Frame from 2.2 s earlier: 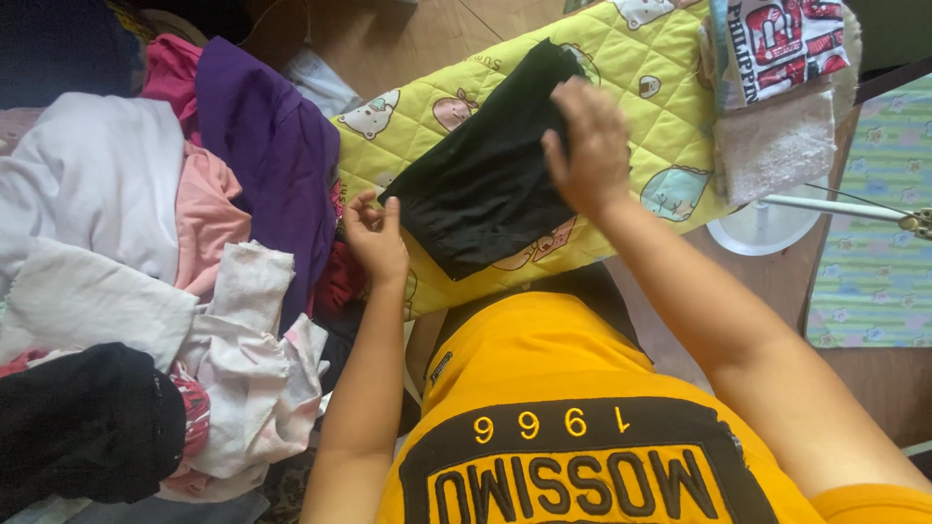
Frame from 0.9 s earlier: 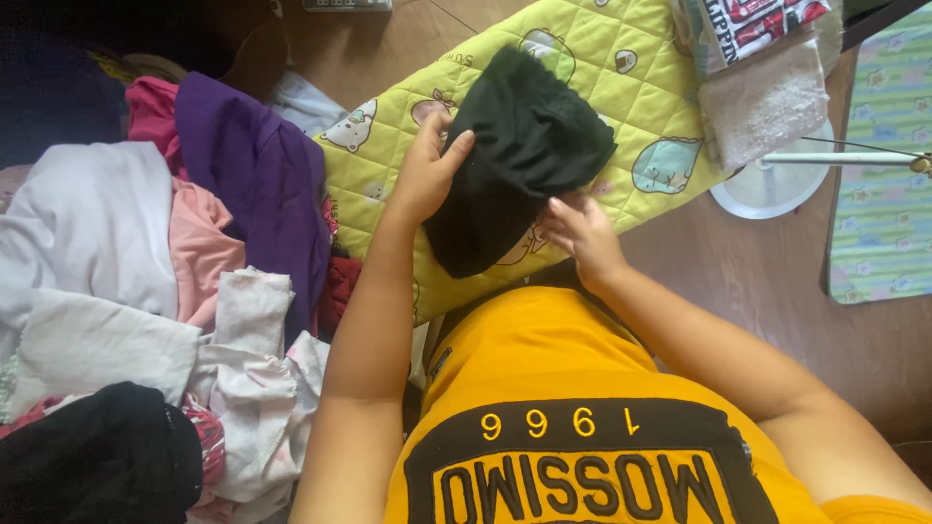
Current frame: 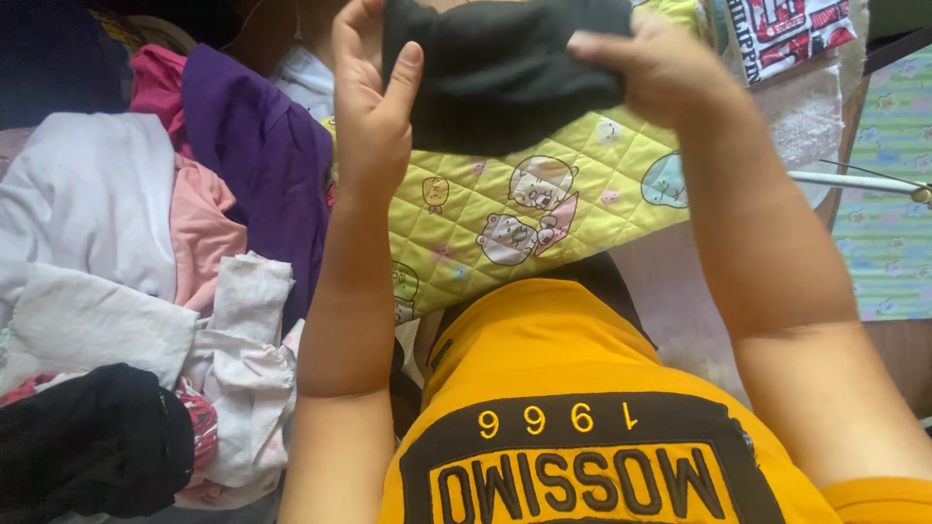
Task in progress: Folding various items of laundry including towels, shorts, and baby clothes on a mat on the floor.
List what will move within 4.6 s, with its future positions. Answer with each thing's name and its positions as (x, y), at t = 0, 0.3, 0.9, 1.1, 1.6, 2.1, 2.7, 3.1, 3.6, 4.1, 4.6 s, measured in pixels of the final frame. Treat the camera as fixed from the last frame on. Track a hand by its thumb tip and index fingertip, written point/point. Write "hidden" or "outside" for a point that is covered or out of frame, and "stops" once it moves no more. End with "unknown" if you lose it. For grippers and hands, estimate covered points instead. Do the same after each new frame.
black lace-trimmed shorts: (502, 76) (493, 28) (535, 118) (536, 117) (537, 123) (539, 119) (376, 122) (361, 132) (310, 158) (278, 164) (264, 153)
small pale pink towel: (798, 105) (798, 105) (798, 105) (798, 105) (798, 105) (798, 105) (795, 122) (619, 148) (472, 261) (480, 279) (421, 327)
left hand: (419, 49)/(397, 7) (416, 77)/(416, 65) (483, 191)/(479, 178) (484, 184)/(483, 160) (474, 98)/(462, 76) (537, 179)/(479, 110) (355, 120)/(364, 108) (323, 133)/(346, 102) (266, 173)/(299, 131) (235, 186)/(268, 136) (209, 172)/(243, 115)
right hand: (583, 38)/(569, 30) (612, 13)/outside (597, 151)/(605, 96) (576, 148)/(614, 72) (573, 58)/(593, 57) (581, 119)/(592, 111) (738, 161)/(796, 117) (615, 167)/(626, 132) (507, 266)/(486, 249) (518, 281)/(500, 263) (457, 312)/(426, 296)

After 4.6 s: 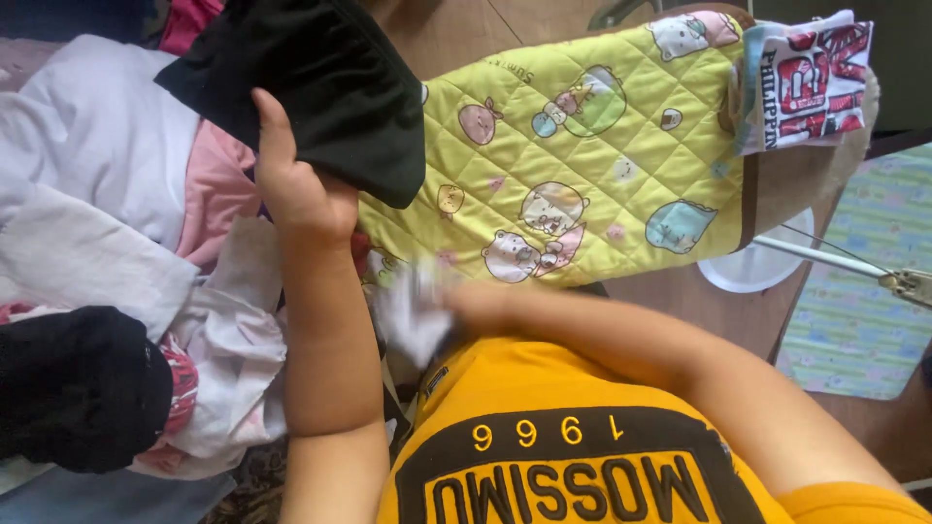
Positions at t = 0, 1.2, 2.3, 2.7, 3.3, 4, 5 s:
black lace-trimmed shorts: (309, 90) (340, 67) (581, 38) (659, 58) (772, 254) (751, 210) (606, 202)
small pale pink towel: (412, 309) (513, 268) (795, 167) (744, 200) stops
left hand: (253, 94)/(295, 50) (293, 71)/(333, 33) (534, 24)/(585, 9) (635, 137)/(628, 128) (721, 231)/(714, 197) (751, 246)/(774, 149) (580, 211)/(557, 203)
right hand: (448, 301)/(421, 281) (542, 288)/(509, 277) (777, 210)/(815, 167) (779, 187)/(730, 169) (836, 248)/(791, 230) (755, 240)/(728, 209) (651, 188)/(662, 156)

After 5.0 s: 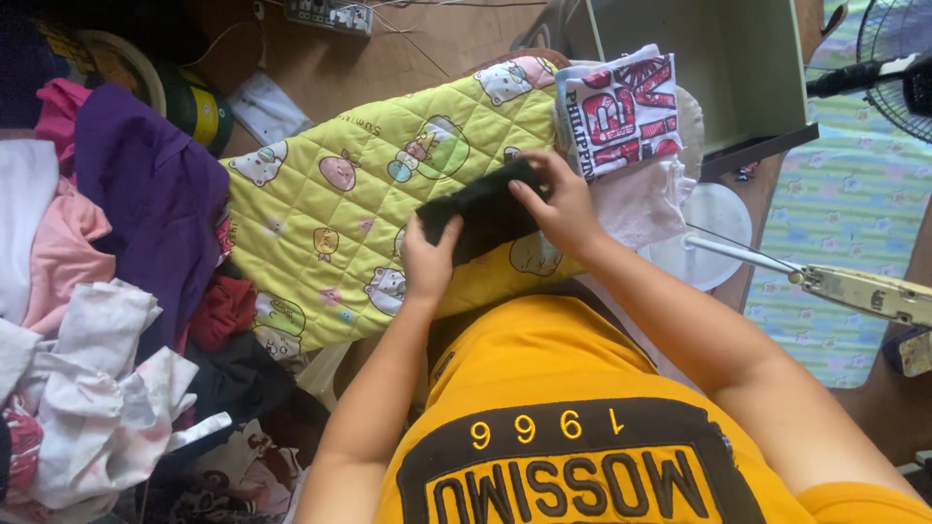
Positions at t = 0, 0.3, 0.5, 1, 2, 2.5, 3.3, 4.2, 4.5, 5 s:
black lace-trimmed shorts: (481, 208) (478, 197) (497, 204) (624, 206) (628, 226) (664, 179) stops
black lace-trimmed shorts: outside outside outside outside outside outside outside outside outside (264, 221)
left hand: (459, 220)/(441, 214) (467, 218)/(421, 204) (492, 220)/(471, 204) (600, 214)/(581, 192) (609, 201)/(620, 150) (578, 186)/(573, 119) (301, 346)/(269, 318) (178, 418)/(149, 408) (180, 385)/(95, 382) (281, 282)/(230, 260)
right hand: (514, 191)/(524, 158) (507, 192)/(535, 157) (535, 189)/(538, 172) (674, 184)/(688, 169) (573, 257)/(585, 207) (874, 147)/(816, 124) (269, 294)/(260, 290) outside (31, 284)/(11, 284) (266, 178)/(247, 163)

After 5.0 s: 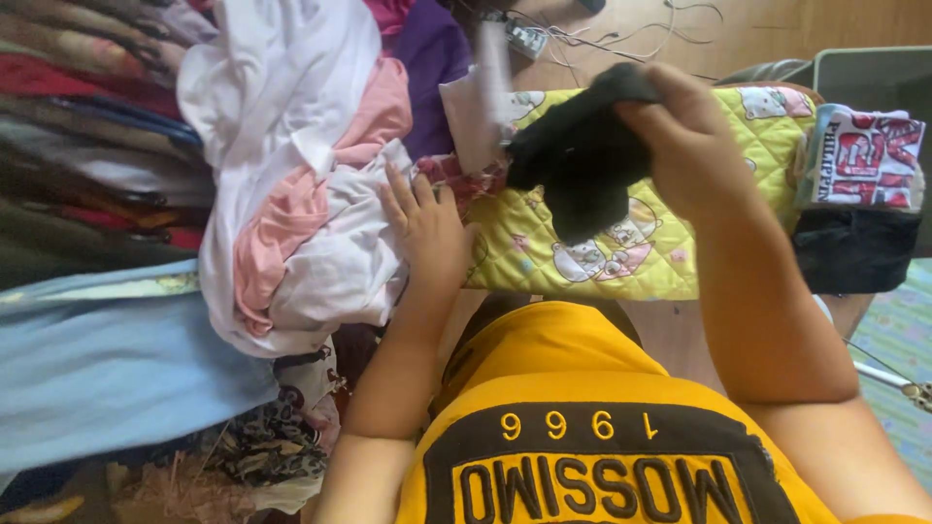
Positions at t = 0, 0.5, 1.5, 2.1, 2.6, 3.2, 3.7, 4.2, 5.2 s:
black lace-trimmed shorts: (585, 148) (729, 158) (757, 186) (871, 120) (653, 190) (633, 199) (632, 201) (666, 147) (659, 177)
white folded cloth: (481, 105) (520, 89) (485, 159) stops
left hand: (474, 223)/(439, 186) (550, 178)/(569, 95) (707, 202)/(732, 153) (671, 105)/(695, 95) (520, 244)/(538, 232) (556, 263)/(539, 268) (528, 199)/(525, 191) (586, 144)/(548, 125) (556, 278)/(544, 237)
right hand: (626, 109)/(612, 91) (801, 144)/(790, 133) (791, 184)/(771, 171) outside (668, 302)/(660, 288) (663, 159)/(696, 119) (683, 161)/(683, 148) (751, 149)/(762, 142) (725, 225)/(762, 211)

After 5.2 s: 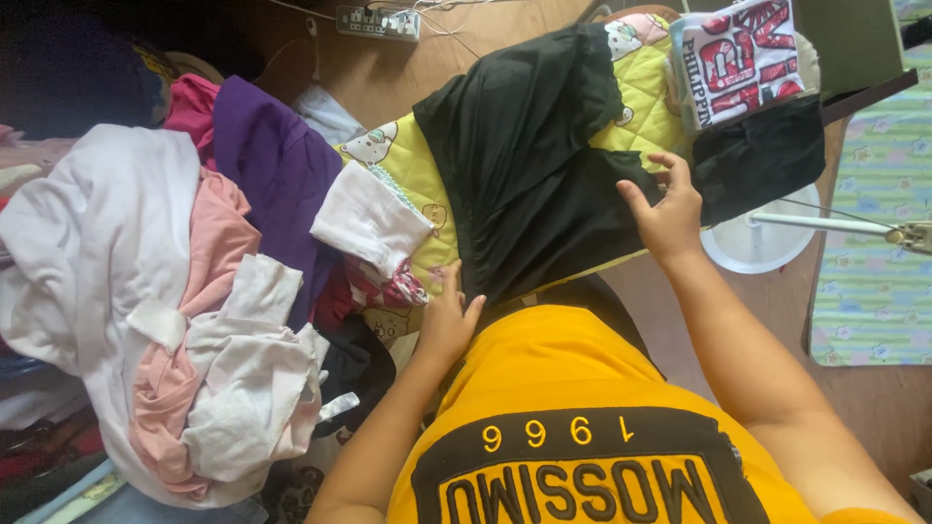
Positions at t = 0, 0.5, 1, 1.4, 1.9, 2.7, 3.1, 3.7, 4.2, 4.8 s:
black lace-trimmed shorts: (536, 167) (534, 173) (539, 160) (541, 160) (534, 153) (531, 146) (535, 148) (544, 158) (541, 167) (545, 172)
left hand: (481, 297)/(457, 261) (484, 291)/(464, 280) (492, 270)/(460, 246) (488, 152)/(426, 128) (431, 121)/(402, 113) (416, 95)/(404, 103) (446, 127)/(395, 84) (486, 312)/(519, 278) (503, 296)/(506, 283) (500, 322)/(501, 296)
right hand: (620, 189)/(653, 161) (631, 221)/(672, 181) (626, 175)/(658, 135) (591, 76)/(600, 77) (628, 82)/(638, 39) (600, 22)/outside (612, 77)/(638, 12) (611, 285)/(578, 253) (601, 284)/(583, 255) (666, 262)/(650, 253)

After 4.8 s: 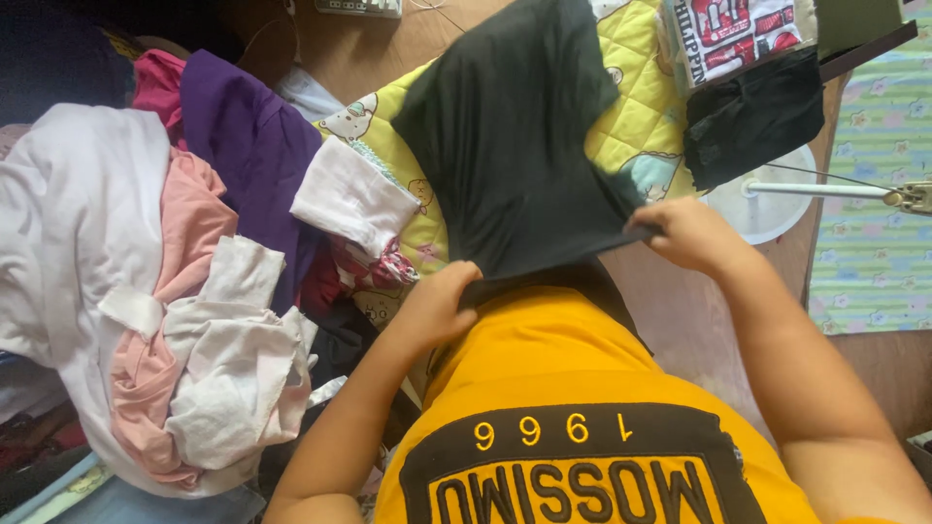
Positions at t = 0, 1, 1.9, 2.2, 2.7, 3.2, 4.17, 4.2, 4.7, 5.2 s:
black lace-trimmed shorts: (517, 146) (521, 141) (529, 154) (546, 145) (578, 133) (587, 134) (581, 119) (579, 120) (552, 133) (528, 150)
left hand: (475, 305)/(475, 278) (444, 163)/(384, 131) (466, 247)/(437, 227) (481, 239)/(463, 217) (519, 170)/(484, 100) (526, 157)/(530, 126) (563, 184)/(577, 150) (561, 207)/(578, 172) (529, 211)/(536, 195) (500, 174)/(493, 151)
right hand: (647, 235)/(631, 226) (602, 53)/(623, 23) (597, 148)/(637, 105) (493, 272)/(479, 199) (576, 189)/(563, 159) (599, 193)/(588, 163) (607, 195)/(626, 161) (601, 198)/(613, 162) (600, 212)/(585, 177) (574, 124)/(580, 104)

